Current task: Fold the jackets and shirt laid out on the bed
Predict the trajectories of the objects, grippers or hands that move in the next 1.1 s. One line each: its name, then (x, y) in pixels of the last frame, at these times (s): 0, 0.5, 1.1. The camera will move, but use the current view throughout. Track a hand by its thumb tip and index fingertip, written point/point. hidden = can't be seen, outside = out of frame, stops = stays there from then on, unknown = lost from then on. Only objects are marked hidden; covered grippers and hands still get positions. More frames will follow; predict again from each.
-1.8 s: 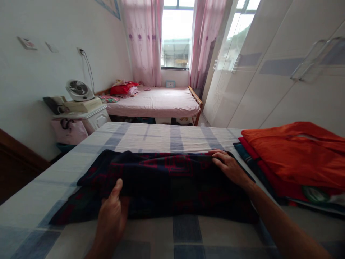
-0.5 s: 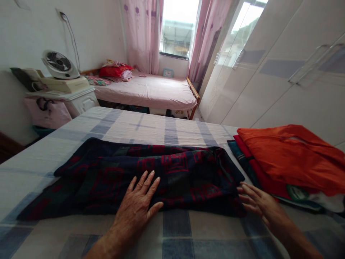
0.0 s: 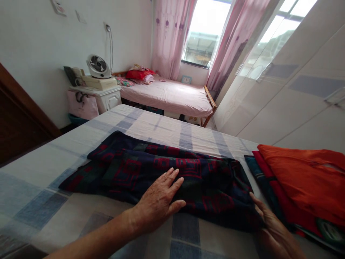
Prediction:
dark navy and red plaid shirt: (164, 176) (149, 173) (135, 170)
left hand: (185, 202)/(187, 179) (198, 177)/(196, 164) (52, 195)/(68, 180)

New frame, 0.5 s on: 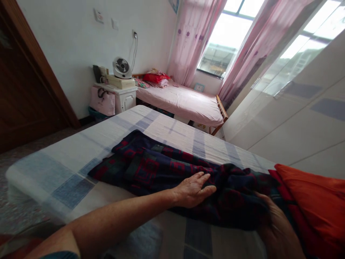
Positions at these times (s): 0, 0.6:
dark navy and red plaid shirt: (163, 175) (148, 170)
left hand: (217, 187)/(211, 174) (84, 180)/(96, 170)

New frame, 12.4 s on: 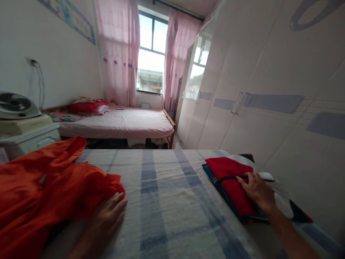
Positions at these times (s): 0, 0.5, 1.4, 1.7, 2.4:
red, white and navy jacket: (237, 180) (223, 184) (164, 199) (150, 217) (151, 210)
left hand: (123, 213)/(127, 201) (122, 213)/(129, 201) (106, 220)/(106, 194) (124, 221)/(128, 209) (137, 214)/(133, 214)

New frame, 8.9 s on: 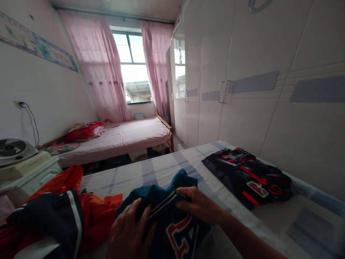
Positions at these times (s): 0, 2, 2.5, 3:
teal varsity jacket with letter patch: (162, 219) hidden hidden outside
right hand: (177, 205)/(175, 206) (202, 182)/(196, 183) stops

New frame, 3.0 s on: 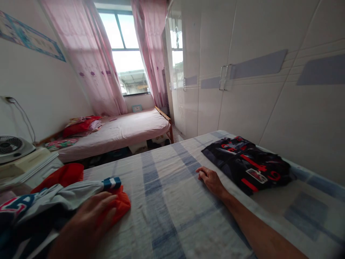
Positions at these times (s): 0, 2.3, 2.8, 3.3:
black jacket with red print: (247, 164) (247, 164) (222, 173) (181, 186)
left hand: (114, 210)/(116, 199) (155, 209)/(159, 204) (155, 210)/(160, 204) (159, 214)/(157, 193)

